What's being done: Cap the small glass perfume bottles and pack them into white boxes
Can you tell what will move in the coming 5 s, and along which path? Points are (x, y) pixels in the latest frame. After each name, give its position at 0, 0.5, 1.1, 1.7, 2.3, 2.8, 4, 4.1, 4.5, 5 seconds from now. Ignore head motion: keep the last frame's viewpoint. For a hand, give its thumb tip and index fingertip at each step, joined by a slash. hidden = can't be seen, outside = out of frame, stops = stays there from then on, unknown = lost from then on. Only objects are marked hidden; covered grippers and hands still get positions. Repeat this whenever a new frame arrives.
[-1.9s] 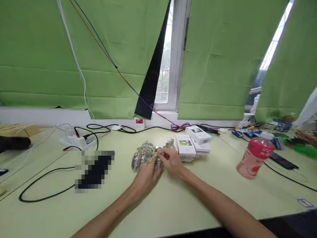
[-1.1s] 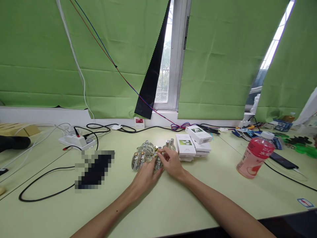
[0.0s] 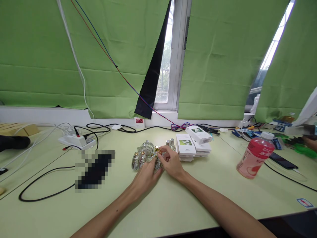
left hand: (161, 167)/(160, 161) (162, 167)/(161, 160) (162, 167)/(161, 160) (162, 167)/(160, 160) (162, 167)/(161, 158) (162, 169)/(162, 161) (162, 170)/(163, 161) (163, 171)/(163, 155) (162, 170)/(163, 157) (162, 171)/(163, 163)

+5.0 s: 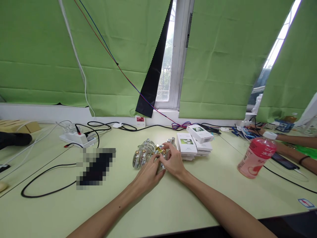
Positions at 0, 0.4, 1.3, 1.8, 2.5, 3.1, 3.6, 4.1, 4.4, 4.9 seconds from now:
small gold cap: (161, 149) (160, 149) (157, 144) (160, 143) (164, 144) (166, 146) (167, 145) (165, 147) stops
left hand: (162, 169)/(164, 162) (163, 169)/(165, 161) (162, 164)/(161, 145) (164, 164)/(163, 147) (165, 167)/(167, 148) (166, 168)/(170, 151) (160, 163)/(165, 159) (160, 162)/(165, 151) (160, 161)/(163, 149) (158, 159)/(161, 149)
right hand: (162, 155)/(162, 146) (162, 154)/(162, 146) (160, 155)/(162, 146) (164, 149)/(165, 139) (166, 150)/(163, 141) (166, 149)/(165, 141) (166, 146)/(166, 141) (166, 148)/(163, 143) (165, 149)/(162, 143) (163, 150)/(161, 142)

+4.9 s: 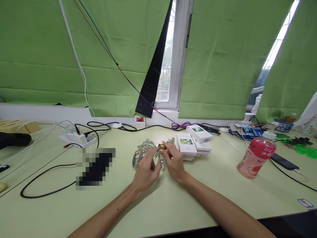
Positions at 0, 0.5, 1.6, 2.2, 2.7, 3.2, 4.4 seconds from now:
left hand: (158, 159)/(160, 149) (158, 159)/(160, 150) (163, 163)/(157, 167) (163, 164)/(159, 167) (163, 164)/(159, 167) (163, 163)/(161, 166) (162, 163)/(164, 159)

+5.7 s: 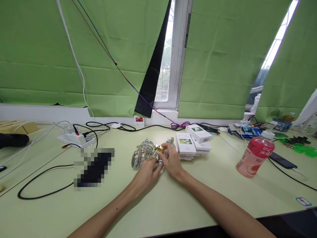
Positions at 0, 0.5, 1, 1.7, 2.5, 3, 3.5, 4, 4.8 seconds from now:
left hand: (161, 162)/(158, 170) (163, 163)/(157, 174) (163, 165)/(156, 176) (161, 166)/(156, 174) (162, 166)/(155, 174) (163, 165)/(156, 175) stops

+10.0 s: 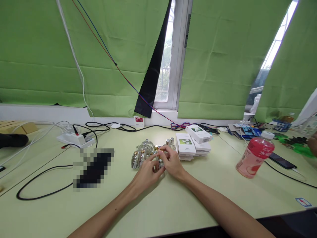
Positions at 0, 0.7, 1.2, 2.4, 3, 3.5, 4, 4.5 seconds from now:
right hand: (159, 151)/(158, 152) (158, 152)/(163, 153) (156, 152)/(164, 153) (157, 151)/(166, 156) (162, 148)/(163, 155) (161, 148)/(158, 153) (160, 148)/(159, 152) (159, 149)/(161, 154)

